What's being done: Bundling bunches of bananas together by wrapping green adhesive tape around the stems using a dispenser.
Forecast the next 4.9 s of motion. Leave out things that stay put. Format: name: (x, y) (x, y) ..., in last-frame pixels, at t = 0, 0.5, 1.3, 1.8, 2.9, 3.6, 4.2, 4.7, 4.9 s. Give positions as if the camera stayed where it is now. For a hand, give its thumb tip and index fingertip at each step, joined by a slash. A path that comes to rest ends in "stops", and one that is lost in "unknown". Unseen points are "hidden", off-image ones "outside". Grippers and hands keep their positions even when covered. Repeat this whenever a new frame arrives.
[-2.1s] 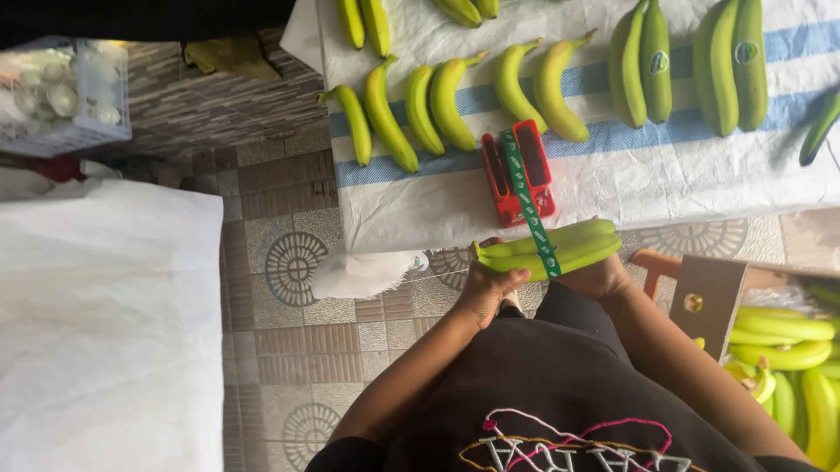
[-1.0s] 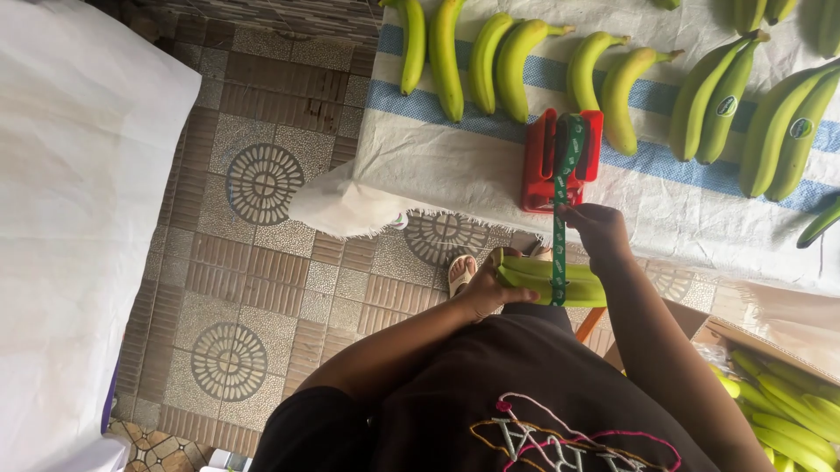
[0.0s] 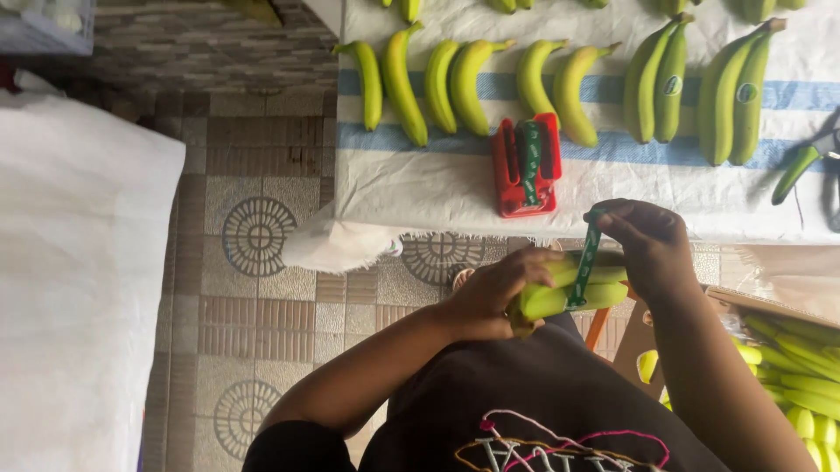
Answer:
green banana bunch: (572, 285) (575, 289) (718, 190) outside outside stops
pair of yellow-green bananas: (768, 8) (768, 8) (768, 8) (768, 8) outside (657, 60) (533, 183) (522, 205) (519, 213)
left hand: (539, 328)/(547, 285) (549, 296)/(561, 311) (660, 202)/(711, 82) (480, 153)/(456, 132) (520, 167)/(499, 156) (685, 11)/(620, 26) (520, 156)/(511, 128) (516, 198)/(503, 140) (531, 208)/(514, 123)
right hand: (595, 216)/(596, 219) (564, 239)/(560, 242) (743, 215)/(673, 188) outside (733, 8)/outside (707, 85)/(709, 31) (575, 189)/(573, 144) (552, 225)/(560, 176) (510, 300)/(562, 189)

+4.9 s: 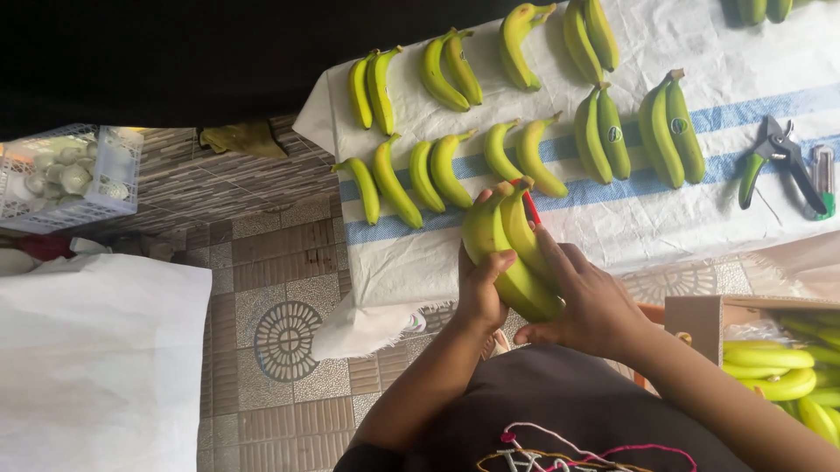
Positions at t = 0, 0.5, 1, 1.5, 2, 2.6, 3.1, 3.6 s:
pair of yellow-green bananas: (509, 256) (519, 271) (516, 302) (503, 312) (511, 327) (525, 320) (531, 294) (543, 277)
left hand: (512, 249)/(483, 186) (526, 276)/(493, 196) (523, 337)/(488, 252) (513, 344)/(467, 256) (510, 371)/(468, 258) (529, 354)/(500, 295) (534, 320)/(500, 279) (541, 303)/(501, 266)
right hand: (521, 334)/(539, 228) (545, 336)/(527, 239) (579, 340)/(521, 268) (562, 354)/(514, 275) (572, 372)/(517, 288) (584, 355)/(546, 299) (515, 239)/(525, 239) (565, 291)/(571, 302)

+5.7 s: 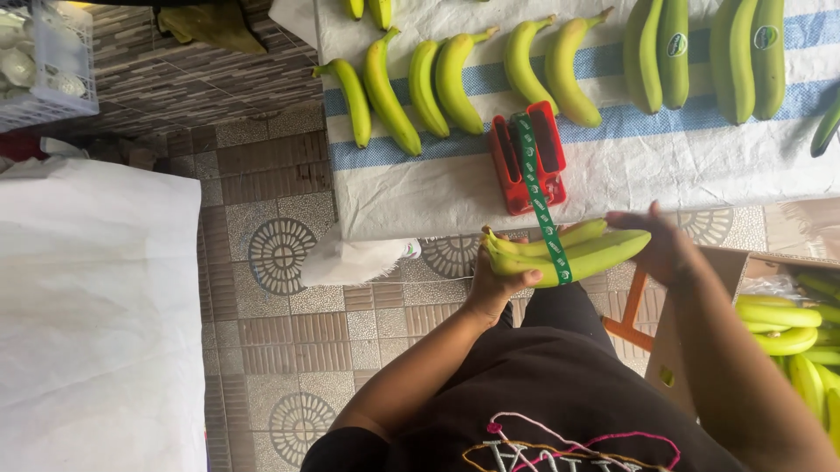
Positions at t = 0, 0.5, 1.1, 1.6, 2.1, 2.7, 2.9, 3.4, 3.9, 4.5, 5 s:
pair of yellow-green bananas: (564, 254) (565, 266) (566, 299) (559, 297) (583, 274) (635, 293) (651, 318) (688, 189) outside outside outside
left hand: (540, 274)/(509, 239) (553, 296)/(519, 253) (553, 318)/(522, 276) (548, 330)/(519, 277) (556, 328)/(560, 301) (585, 315)/(588, 335) (590, 335)/(582, 349) (606, 228)/(670, 116) (739, 13)/(692, 3) (527, 113)/(501, 114) (583, 99)/(558, 96)
right hand: (651, 199)/(602, 213) (589, 214)/(564, 211) (534, 205)/(547, 206) (547, 210)/(550, 212) (604, 183)/(600, 183) (533, 220)/(531, 227) (537, 247)/(522, 244) (731, 153)/(637, 156) outside outside (684, 119)/(773, 53)

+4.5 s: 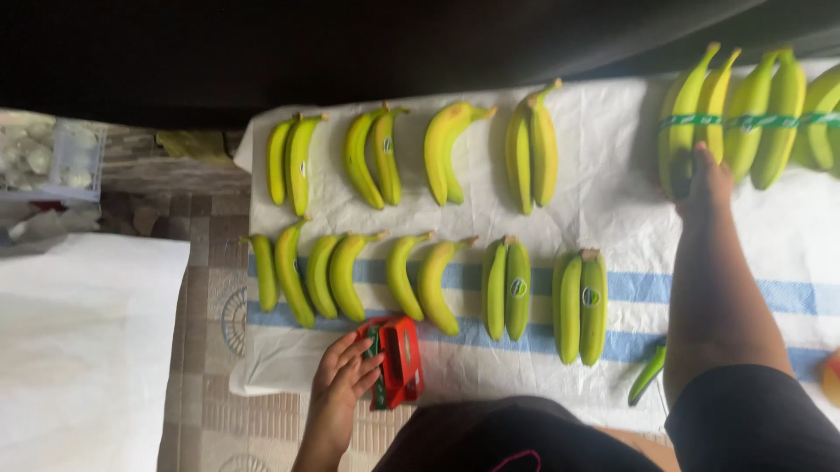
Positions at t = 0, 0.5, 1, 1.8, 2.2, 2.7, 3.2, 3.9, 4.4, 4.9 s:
large green banana bunch with sticker: (579, 307) (581, 292) (484, 410) (378, 471) (380, 446) (389, 444) (391, 453) (408, 439) (402, 458) (401, 463)
left hand: (355, 357)/(353, 334) (407, 348)/(404, 325) (427, 458)/(404, 340) outside/(369, 429) (384, 461)/(376, 404) (390, 452)/(377, 400) (390, 461)/(372, 415) outside/(362, 433) outside/(361, 438) outside/(366, 437)
right hand: (701, 144)/(703, 149) (545, 330)/(619, 292) (525, 458)/(516, 371) (429, 471)/(418, 414) (407, 371)/(420, 372) outside outside (426, 412)/(433, 415) (420, 407)/(421, 406) (435, 403)/(420, 404)

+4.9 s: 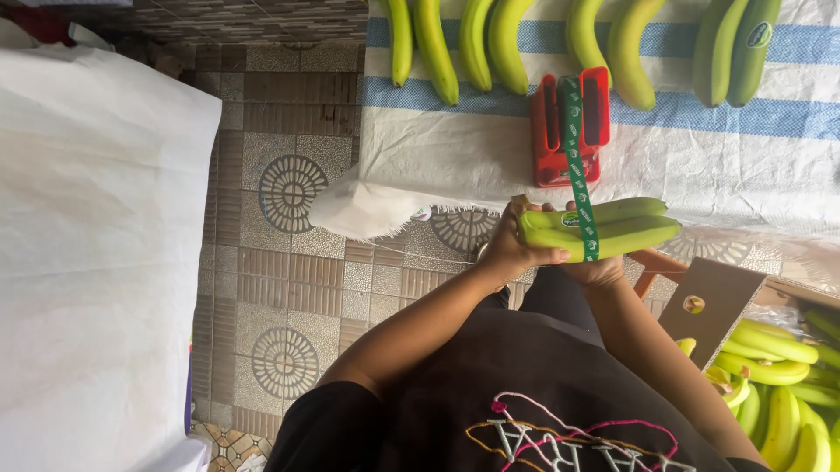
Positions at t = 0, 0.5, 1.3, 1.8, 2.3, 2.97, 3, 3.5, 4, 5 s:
large green banana bunch with sticker: (595, 229) (588, 243) (563, 261) (618, 274) (706, 302) (790, 269) (801, 257) outside outside outside
small green banana bunch with sticker: (734, 47) (734, 47) (734, 47) (734, 47) (734, 47) (734, 47) (734, 47) (734, 47) (734, 47) (701, 157)
left hand: (568, 256)/(537, 213) (555, 272)/(532, 226) (560, 288)/(537, 240) (558, 313)/(571, 260) (589, 283)/(595, 302) (594, 245)/(683, 198) (606, 235)/(700, 177) (613, 82)/(580, 40) (542, 114)/(515, 105) (638, 204)/(596, 84)
right hand: (596, 200)/(567, 209) (637, 157)/(618, 181) (565, 182)/(578, 180) (637, 194)/(635, 198) (611, 209)/(600, 212) (804, 206)/(657, 197) (798, 208)/(665, 193) outside outside (726, 222)/(713, 116)

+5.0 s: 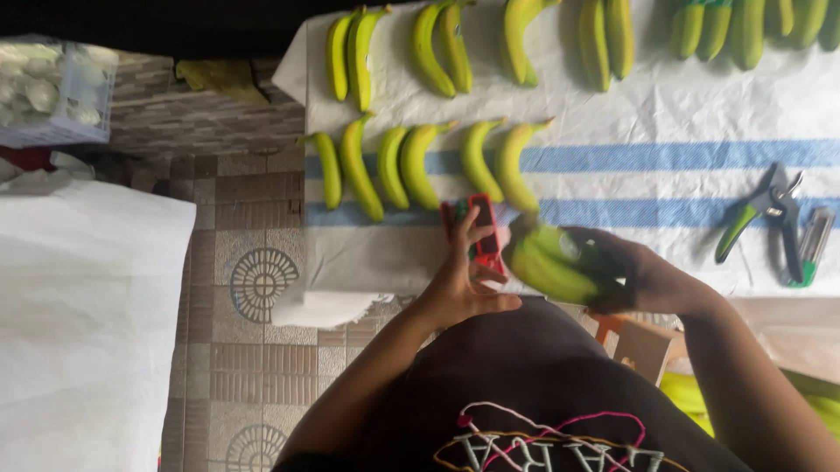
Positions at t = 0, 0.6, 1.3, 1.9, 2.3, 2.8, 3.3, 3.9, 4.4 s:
small green banana bunch with sticker: (562, 264) (487, 344) (487, 313) (494, 325) (497, 320) (492, 324) (489, 330) (489, 367) (487, 365)
left hand: (513, 310)/(472, 212) (472, 373)/(459, 314) (477, 339)/(459, 289) (479, 352)/(457, 303) (475, 356)/(454, 310) (471, 355)/(453, 306) (468, 358)/(448, 314) (478, 398)/(465, 348) (486, 394)/(468, 342)
right hand: (590, 316)/(567, 229) (495, 281)/(502, 269) (518, 382)/(520, 389) (521, 424)/(523, 434) (492, 340)/(496, 342) (494, 312)/(478, 311) (528, 290)/(476, 285) (496, 285)/(495, 294) (481, 283)/(492, 283)

